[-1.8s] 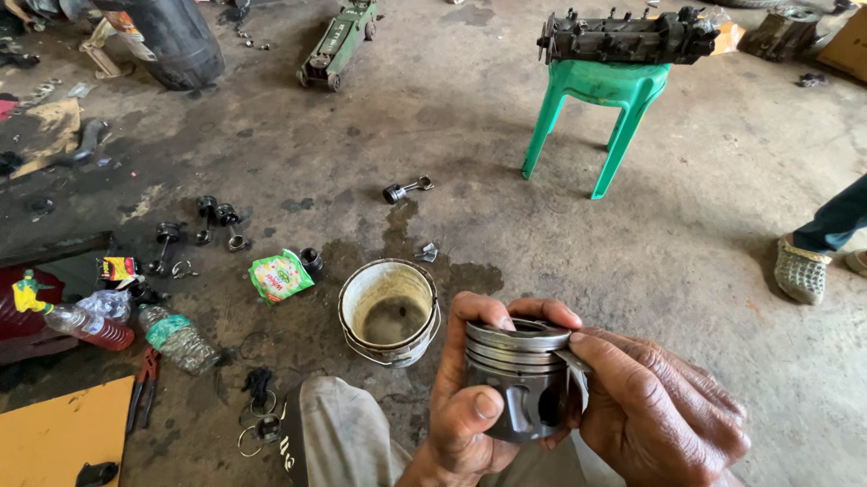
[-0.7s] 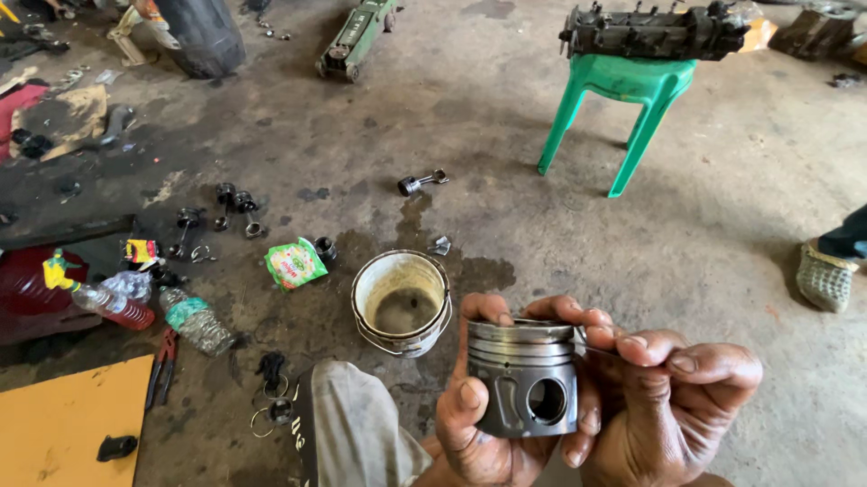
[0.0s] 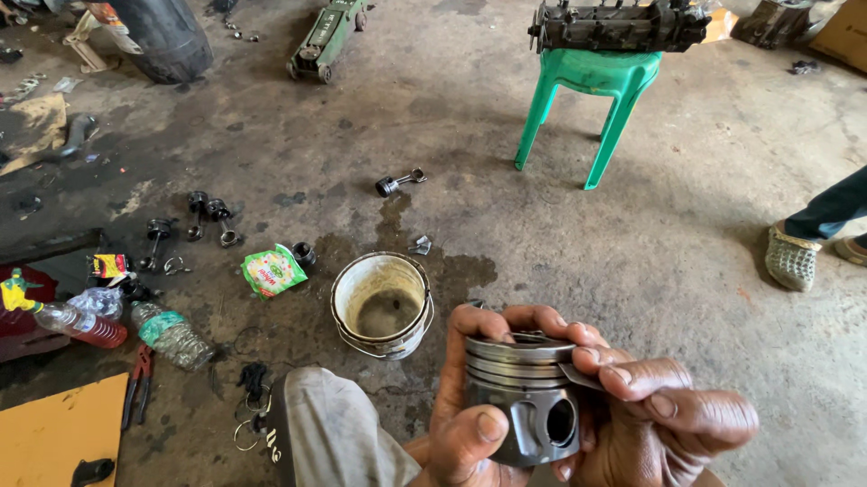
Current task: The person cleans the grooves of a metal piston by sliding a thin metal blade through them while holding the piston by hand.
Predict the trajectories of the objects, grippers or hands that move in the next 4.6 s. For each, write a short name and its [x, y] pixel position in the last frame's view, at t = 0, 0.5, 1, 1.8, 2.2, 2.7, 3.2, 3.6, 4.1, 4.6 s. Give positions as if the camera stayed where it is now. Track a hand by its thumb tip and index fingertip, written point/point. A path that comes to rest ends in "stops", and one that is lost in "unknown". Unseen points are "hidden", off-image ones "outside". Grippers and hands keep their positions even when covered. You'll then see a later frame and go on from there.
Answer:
grooved metal piston: [522, 399] [524, 404] [535, 403] [538, 401] [541, 399] [536, 387] [530, 376] [539, 382] stops
thin metal blade: [597, 384] [611, 382] [617, 389] [618, 392] [615, 395] [599, 389] [550, 381] [601, 357] [618, 364] [614, 368]
left hand: [489, 414]/[501, 334] [491, 411]/[507, 336] [502, 412]/[518, 334] [531, 424]/[519, 340] [542, 426]/[526, 343] [560, 420]/[530, 341] [571, 403]/[526, 330] [593, 440]/[523, 320] [597, 445]/[519, 315] [605, 431]/[518, 317]
right hand: [628, 384]/[660, 408] [639, 385]/[673, 405] [649, 395]/[679, 418] [658, 396]/[693, 413] [641, 426]/[677, 422] [630, 410]/[669, 403] [608, 411]/[587, 407] [636, 373]/[648, 377] [658, 383]/[669, 384] [654, 388]/[667, 388]

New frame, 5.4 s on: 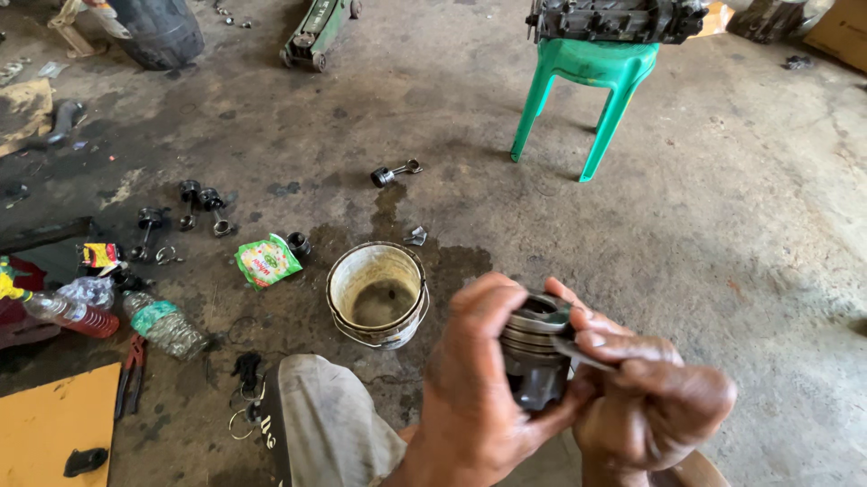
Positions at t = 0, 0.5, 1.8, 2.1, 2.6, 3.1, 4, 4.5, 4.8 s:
grooved metal piston: [535, 352] [521, 335] [517, 328] [519, 326] [528, 322] [541, 326] [568, 337] [579, 347] [584, 351]
thin metal blade: [589, 357] [620, 351] [607, 346] [600, 344] [613, 344] [635, 331] [650, 319] [650, 310] [654, 311]
left hand: [598, 382]/[518, 288] [571, 389]/[484, 275] [586, 415]/[486, 260] [594, 382]/[466, 266] [562, 339]/[485, 321] [552, 336]/[543, 341] [583, 352]/[618, 386] [596, 372]/[631, 397] [599, 376]/[635, 408]
right hand: [628, 365]/[635, 370] [655, 359]/[674, 365] [635, 352]/[645, 360] [627, 351]/[644, 356] [643, 356]/[650, 362] [659, 339]/[660, 347] [685, 332]/[676, 319] [679, 317]/[673, 303] [681, 320]/[675, 307]

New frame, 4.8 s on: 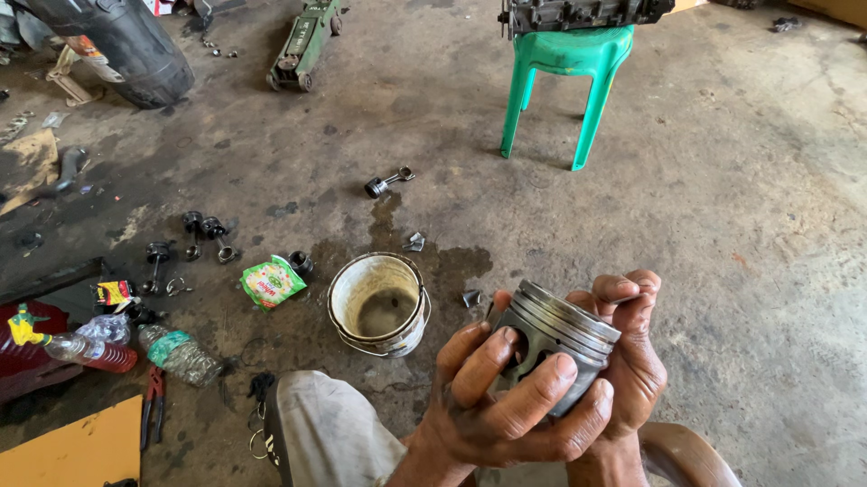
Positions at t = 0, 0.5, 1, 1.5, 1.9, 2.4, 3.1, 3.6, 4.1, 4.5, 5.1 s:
grooved metal piston: [557, 345] [573, 347] [544, 343] [483, 325] [481, 321] [480, 319] [455, 313] [402, 298] [364, 282] [376, 289] [400, 304]
thin metal blade: [626, 298] [620, 269] [561, 249] [508, 227] [493, 207] [486, 208] [480, 220] [512, 243] [496, 229] [492, 257] [514, 288]
left hand: [575, 368]/[607, 396] [598, 415]/[620, 404] [586, 399]/[490, 296] [536, 350]/[428, 322] [541, 394]/[419, 322] [514, 380]/[434, 289] [443, 340]/[454, 274] [386, 315]/[423, 274] [347, 297]/[378, 257] [398, 309]/[373, 266] [441, 322]/[387, 288]
right hand: [653, 305]/[646, 293] [645, 272]/[636, 271] [591, 254]/[581, 240] [530, 223]/[524, 215] [512, 196]/[515, 184] [503, 195]/[506, 185] [494, 209]/[498, 196] [526, 241]/[538, 215] [500, 248]/[501, 207] [511, 270]/[513, 231] [522, 294]/[535, 286]

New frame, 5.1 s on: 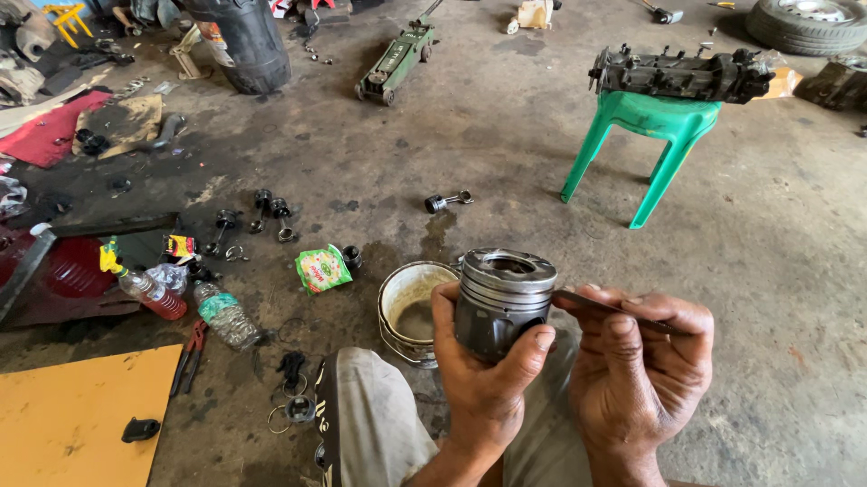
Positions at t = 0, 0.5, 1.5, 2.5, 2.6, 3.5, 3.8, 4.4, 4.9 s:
grooved metal piston: [503, 304] [513, 311] [528, 324] [526, 329] [527, 329] [536, 333] stops
thin metal blade: [616, 313] [614, 327] [626, 346] [633, 358] [630, 356] [625, 361] [608, 355] [612, 352] [619, 352]
left hand: [543, 328]/[490, 288] [554, 345]/[496, 296] [568, 363]/[513, 307] [570, 370]/[509, 311] [572, 368]/[511, 310] [580, 373]/[516, 314] [590, 374]/[524, 316] [581, 370]/[527, 317] [583, 368]/[524, 316]
right hand: [625, 319]/[639, 315] [642, 331]/[658, 336] [659, 357]/[675, 354] [669, 371]/[690, 368] [669, 364]/[697, 366] [677, 369]/[703, 374] [658, 364]/[682, 371] [667, 357]/[693, 362] [674, 351]/[697, 355]

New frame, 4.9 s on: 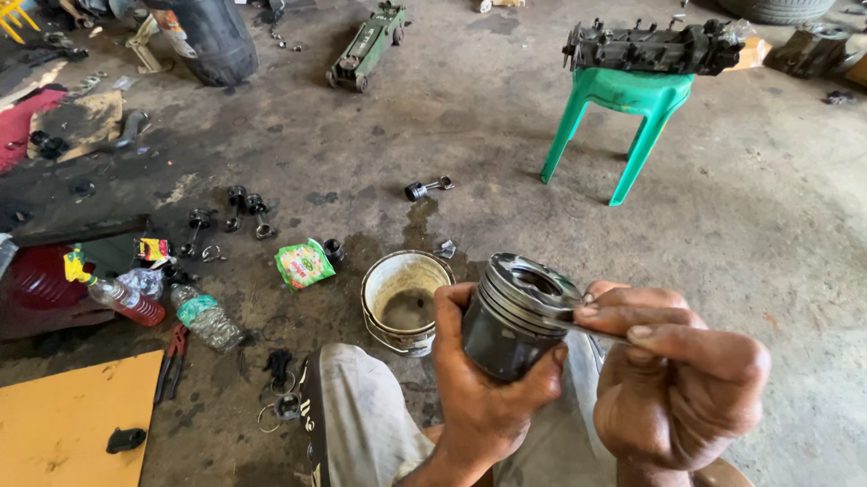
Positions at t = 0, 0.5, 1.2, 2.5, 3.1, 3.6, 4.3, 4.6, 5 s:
grooved metal piston: [518, 315] [504, 311] [503, 312] [512, 303] [513, 304] [519, 310] [498, 309] [464, 315] [475, 329]
thin metal blade: [593, 333] [660, 320] [612, 328] [660, 306] [589, 324] [580, 326] [588, 320] [536, 313] [538, 325]
left hand: [560, 351]/[500, 301] [545, 344]/[485, 298] [564, 351]/[484, 292] [574, 336]/[490, 288] [577, 331]/[489, 283] [578, 333]/[494, 291] [566, 339]/[475, 292] [519, 332]/[440, 292] [530, 343]/[443, 307]
right hand: [647, 328]/[670, 331] [690, 325]/[696, 321] [661, 336]/[681, 337] [688, 316]/[702, 310] [634, 338]/[641, 334] [620, 336]/[636, 341] [606, 325]/[619, 333] [547, 323]/[545, 300] [546, 322]/[554, 313]

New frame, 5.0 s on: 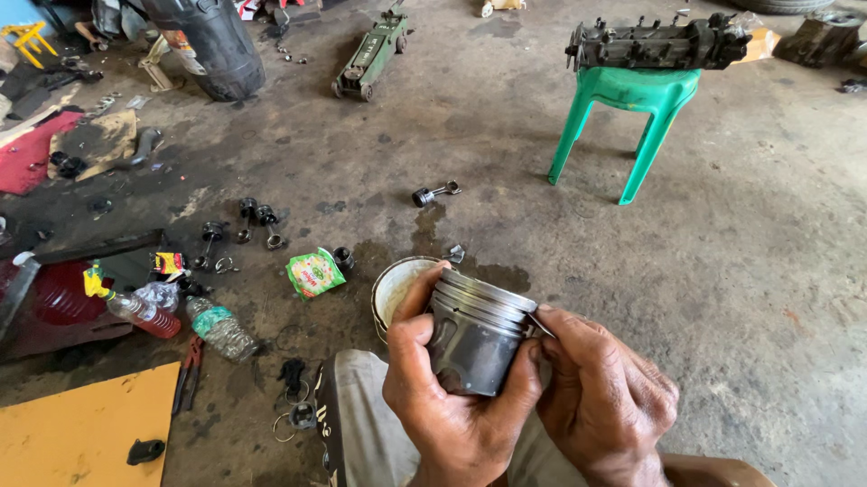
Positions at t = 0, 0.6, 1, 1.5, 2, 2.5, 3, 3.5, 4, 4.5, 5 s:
grooved metal piston: [478, 333] [504, 337] [493, 343] [501, 345] [507, 332] [497, 335] [505, 327] [528, 326] [507, 312] [501, 311] [342, 266]
thin metal blade: [542, 327] [560, 334] [565, 337] [567, 339] [562, 325] [616, 328] [608, 330] [632, 326] [607, 310] [716, 284] [790, 267]
left hand: [534, 345]/[446, 311] [563, 345]/[479, 341] [548, 359]/[461, 329] [557, 360]/[464, 329] [561, 340]/[480, 336] [559, 353]/[469, 313] [555, 361]/[484, 296] [515, 340]/[510, 281] [504, 329]/[489, 275] [495, 327]/[457, 290] [314, 280]/[312, 240]
right hand: [549, 324]/[557, 314] [589, 326]/[585, 319] [577, 329]/[578, 320] [575, 335]/[581, 322] [582, 321]/[585, 314] [612, 323]/[609, 317] [608, 323]/[605, 317] [627, 319]/[627, 314] [602, 303]/[598, 297] [721, 276]/[693, 273] [818, 250]/[809, 235]

